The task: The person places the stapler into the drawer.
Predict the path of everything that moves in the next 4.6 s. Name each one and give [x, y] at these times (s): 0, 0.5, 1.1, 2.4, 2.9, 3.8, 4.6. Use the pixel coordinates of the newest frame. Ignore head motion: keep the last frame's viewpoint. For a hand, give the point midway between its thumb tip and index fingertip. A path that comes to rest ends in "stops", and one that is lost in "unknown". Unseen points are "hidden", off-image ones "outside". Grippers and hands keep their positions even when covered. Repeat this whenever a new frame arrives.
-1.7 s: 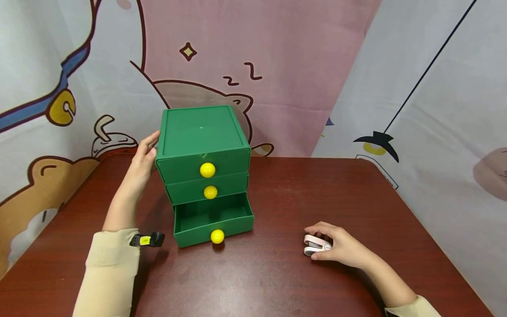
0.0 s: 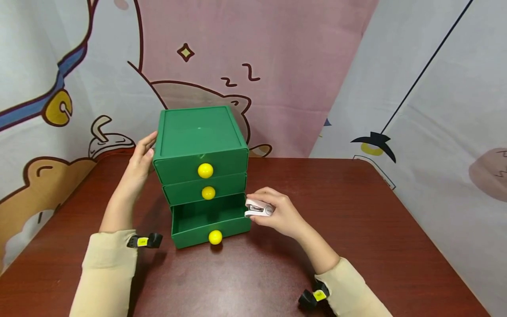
small white stapler: [259, 208] [241, 203] [235, 205] [227, 214] [227, 214] hidden hidden
green drawer with yellow knob: [212, 230] [212, 230] [212, 230] [212, 230] [212, 230] [210, 212] [210, 209]
right hand: [255, 209] [237, 203] [231, 205] [221, 234] [219, 244] [214, 219] [216, 213]

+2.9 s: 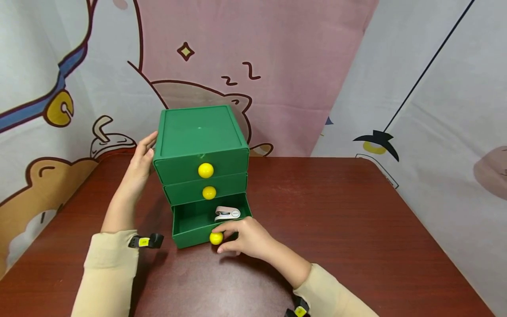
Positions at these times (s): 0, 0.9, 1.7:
green drawer with yellow knob: [213, 230] [211, 212] [211, 208]
right hand: [219, 243] [215, 218] [217, 213]

